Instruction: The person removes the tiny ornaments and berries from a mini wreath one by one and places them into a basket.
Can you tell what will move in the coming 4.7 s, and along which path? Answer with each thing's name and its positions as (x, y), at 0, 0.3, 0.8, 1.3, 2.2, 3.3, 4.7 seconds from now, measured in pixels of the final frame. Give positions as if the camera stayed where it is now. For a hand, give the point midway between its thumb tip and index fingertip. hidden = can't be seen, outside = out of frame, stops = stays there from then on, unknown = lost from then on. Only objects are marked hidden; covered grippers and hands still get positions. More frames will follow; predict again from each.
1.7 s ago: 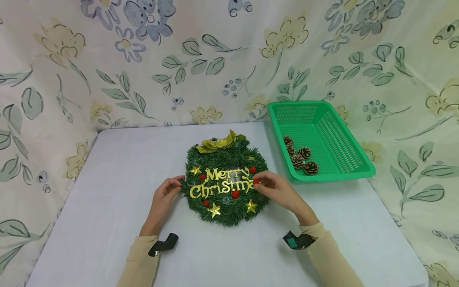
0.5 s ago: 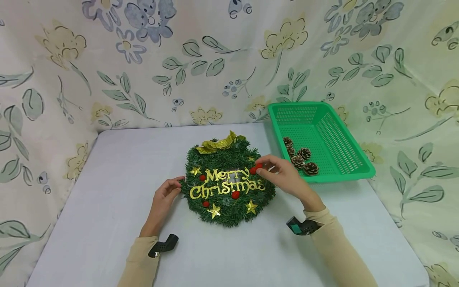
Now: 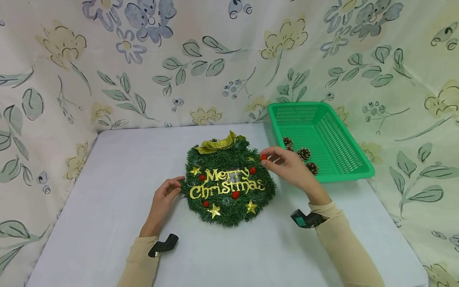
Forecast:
small red berry: (264, 158) (267, 155) (274, 149) (282, 142) (296, 131) (307, 125) (311, 128)
right hand: (262, 160) (265, 157) (271, 151) (280, 144) (293, 130) (303, 125) (308, 128)

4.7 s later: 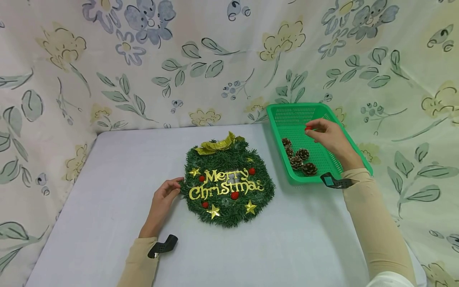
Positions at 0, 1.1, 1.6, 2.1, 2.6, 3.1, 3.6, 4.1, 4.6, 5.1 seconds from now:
small red berry: (309, 128) (295, 156) stops
right hand: (307, 128) (302, 125) (291, 124) (282, 126) (273, 130) (266, 137) (260, 144) (255, 151) (253, 157) (251, 160)

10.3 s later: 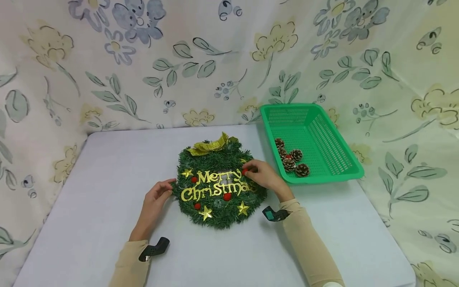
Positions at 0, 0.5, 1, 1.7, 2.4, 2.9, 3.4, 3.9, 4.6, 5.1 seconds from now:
small red berry: (244, 171) (244, 171) (244, 170) (244, 169) (247, 164) (252, 161) (259, 158) (264, 155) (274, 151) (279, 150)
right hand: (243, 171) (242, 171) (242, 170) (242, 168) (245, 164) (250, 161) (258, 157) (264, 154) (273, 150) (278, 148)

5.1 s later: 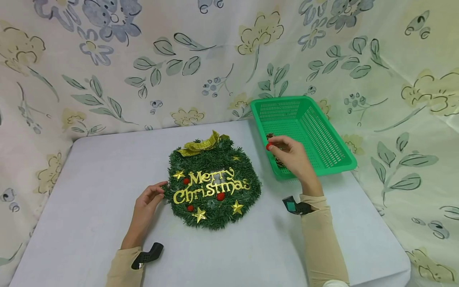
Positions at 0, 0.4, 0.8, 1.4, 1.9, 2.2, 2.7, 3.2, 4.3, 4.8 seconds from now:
small red berry: (270, 147) (275, 145) (279, 144) (286, 143) (288, 142) (289, 141) (290, 142) (284, 170) stops
right hand: (268, 145) (274, 142) (279, 141) (284, 140) (288, 139) (289, 139) (290, 139) (290, 139) (276, 142) (271, 144)

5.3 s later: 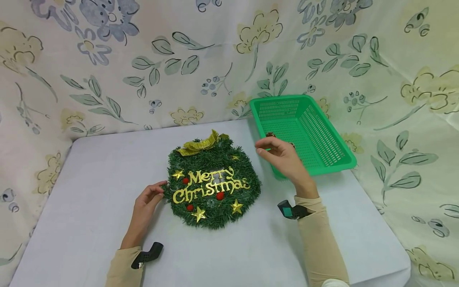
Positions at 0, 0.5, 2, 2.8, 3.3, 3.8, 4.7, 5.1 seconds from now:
right hand: (257, 148) (243, 158) (221, 174) (216, 181) (216, 187) (218, 195) (219, 198) (220, 200)

